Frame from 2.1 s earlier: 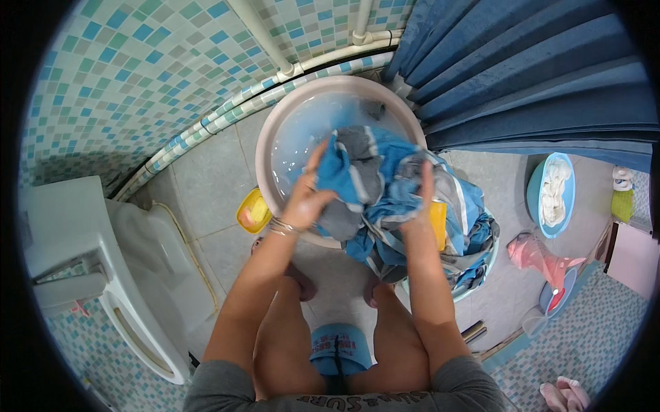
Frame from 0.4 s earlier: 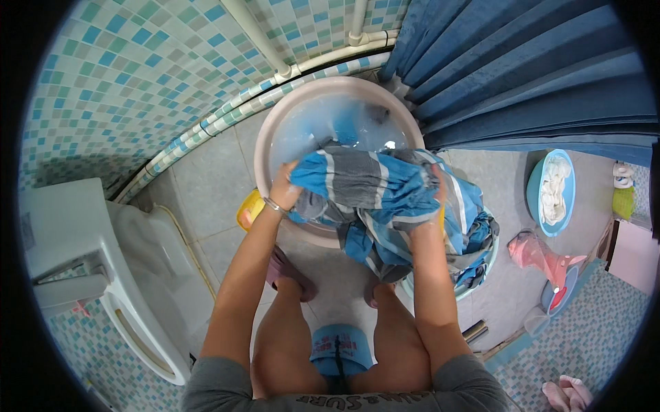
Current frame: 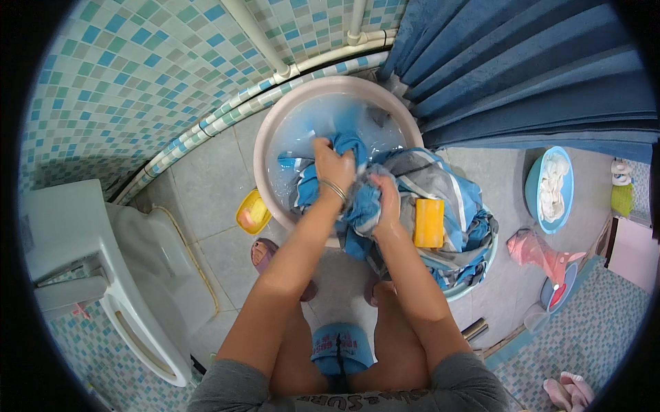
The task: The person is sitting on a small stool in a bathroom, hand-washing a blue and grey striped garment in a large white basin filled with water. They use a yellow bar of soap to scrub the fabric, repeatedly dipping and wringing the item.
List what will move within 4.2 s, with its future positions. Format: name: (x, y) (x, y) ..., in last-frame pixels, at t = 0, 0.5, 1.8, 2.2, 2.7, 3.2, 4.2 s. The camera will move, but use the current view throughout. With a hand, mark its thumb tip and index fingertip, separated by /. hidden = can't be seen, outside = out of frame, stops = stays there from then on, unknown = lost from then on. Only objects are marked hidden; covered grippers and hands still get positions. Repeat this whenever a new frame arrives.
left hand: (359, 165)/(345, 147) (387, 170)/(375, 163) (380, 173)/(371, 143) (379, 159)/(370, 160) (360, 148)/(351, 149) (312, 194)/(305, 171) (373, 154)/(360, 143)
right hand: (381, 171)/(369, 170) (393, 163)/(379, 164) (390, 169)/(379, 166) (391, 172)/(385, 170) (413, 169)/(397, 164) (418, 164)/(402, 162) (390, 178)/(375, 175)

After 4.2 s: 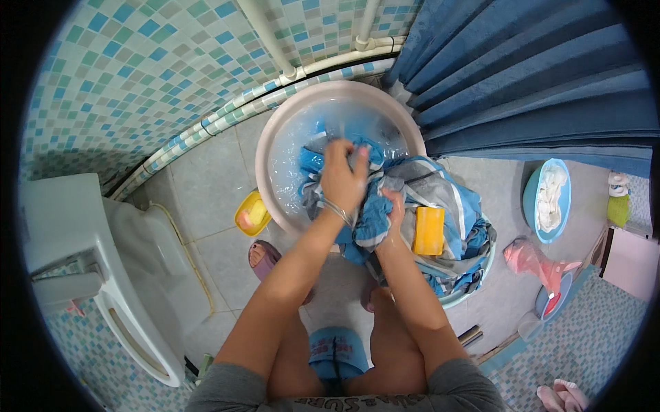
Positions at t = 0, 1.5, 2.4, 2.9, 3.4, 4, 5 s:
blue and grey striped garment: (377, 206) (361, 204) (370, 217) (370, 202) (361, 201) (369, 206) (378, 209)
yellow bar of soap: (429, 231) (429, 231) (429, 231) (429, 231) (429, 231) (429, 231) (462, 240)
left hand: (367, 162)/(355, 150) (336, 175)/(364, 154) (350, 204)/(345, 182) (282, 146)/(287, 148) (297, 188)/(296, 177) (327, 257)/(332, 250) (342, 211)/(352, 205)
right hand: (384, 186)/(369, 183) (363, 197)/(371, 173) (377, 207)/(388, 178) (423, 198)/(430, 190) (407, 199)/(406, 172) (393, 244)/(395, 222) (407, 245)/(439, 199)

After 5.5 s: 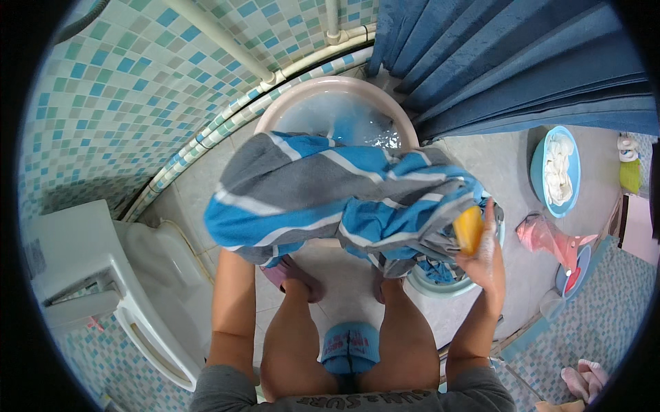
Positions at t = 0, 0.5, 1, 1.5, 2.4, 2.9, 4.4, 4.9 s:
blue and grey striped garment: (356, 201) (388, 192) (348, 215) (439, 226) (371, 193) (366, 201) (372, 204) (378, 204)
yellow bar of soap: (468, 229) (307, 195) (227, 224) (216, 213) (283, 195) (298, 181) (299, 155) (312, 172)
left hand: (270, 164)/(278, 141) (319, 197)/(329, 179) (184, 205)/(207, 180) (175, 171)/(204, 137) (276, 179)/(285, 171) (287, 177)/(298, 172) (290, 165)/(324, 155) (321, 175)/(337, 164)
right hand: (461, 254)/(492, 195) (334, 233)/(329, 186) (448, 225)/(447, 211) (605, 291)/(604, 276) (399, 166)/(402, 167) (390, 160)/(397, 154) (307, 197)/(324, 154) (328, 183)/(336, 145)

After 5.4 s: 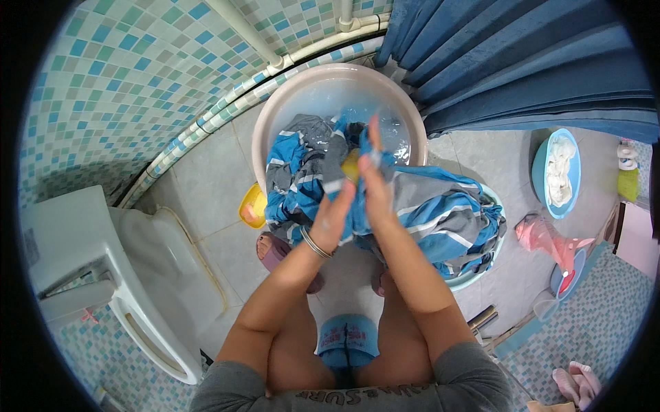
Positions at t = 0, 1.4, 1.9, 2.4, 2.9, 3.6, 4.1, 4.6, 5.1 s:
blue and grey striped garment: (396, 198) (374, 192) (361, 193) (385, 191) (388, 198) (376, 193) (358, 191) (390, 189) (390, 183)
yellow bar of soap: (351, 165) (332, 183) (330, 156) (334, 161) (339, 168) (436, 228) (443, 221) stops
left hand: (345, 179)/(358, 169) (299, 152)/(333, 149) (313, 157)/(341, 156) (317, 161)/(346, 159) (300, 161)/(327, 152) (292, 148)/(257, 121) (294, 183)/(292, 162) (386, 191)/(386, 175) (387, 158)/(384, 156)
right hand: (356, 165)/(362, 128) (422, 157)/(405, 147) (335, 182)/(344, 176) (346, 167)/(352, 164) (323, 191)/(350, 153) (429, 245)/(450, 215) (365, 202)/(389, 154) (407, 147)/(392, 140) (392, 155)/(384, 151)

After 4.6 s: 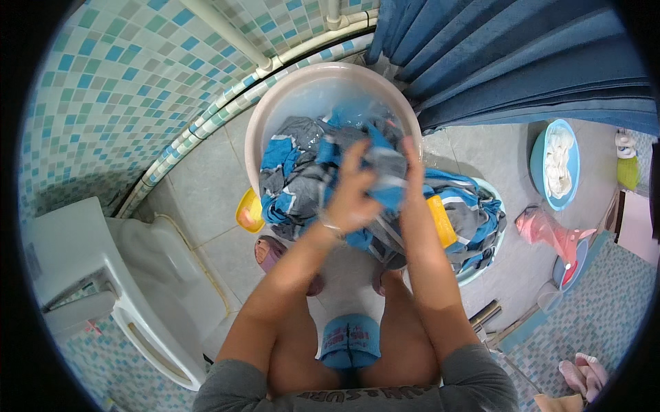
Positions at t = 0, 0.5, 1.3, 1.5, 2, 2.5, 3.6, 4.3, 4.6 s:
blue and grey striped garment: (384, 187) (384, 182) (361, 189) (361, 186) (361, 171) (362, 191) (355, 172) (354, 194) (352, 194)
left hand: (379, 190)/(379, 174) (380, 156)/(376, 154) (321, 184)/(304, 164) (339, 178)/(338, 168) (386, 202)/(383, 181) (340, 169)/(338, 155) (402, 202)/(388, 196) (336, 180)/(326, 167) (352, 155)/(344, 141)
right hand: (399, 145)/(384, 138) (385, 153)/(376, 149) (407, 158)/(395, 154) (393, 155)/(385, 154) (385, 153)/(369, 159) (381, 168)/(373, 168) (370, 174)/(362, 172) (376, 164)/(363, 156) (365, 169)/(357, 164)

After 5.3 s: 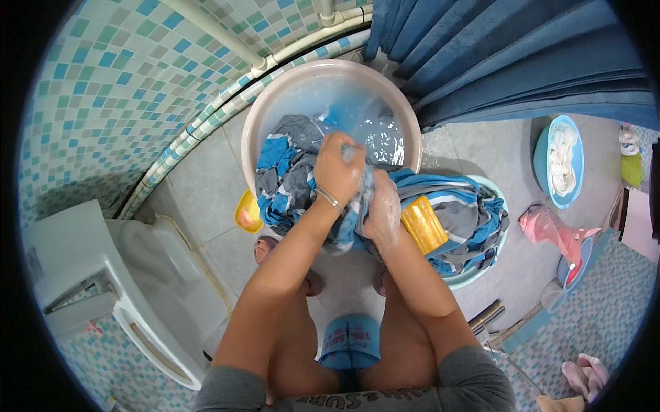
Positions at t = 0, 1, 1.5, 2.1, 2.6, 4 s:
blue and grey striped garment: (361, 194) (362, 203) (333, 190) (362, 194) (367, 180) (371, 189)
left hand: (367, 156)/(359, 152) (373, 155)/(361, 133) (400, 176)/(387, 165) (347, 222)/(350, 180) (365, 174)/(352, 144) (353, 194)/(341, 158)
right hand: (377, 165)/(364, 166) (384, 160)/(371, 156) (387, 161)/(378, 159) (367, 170)/(388, 144) (410, 148)/(393, 140) (411, 159)/(396, 164)

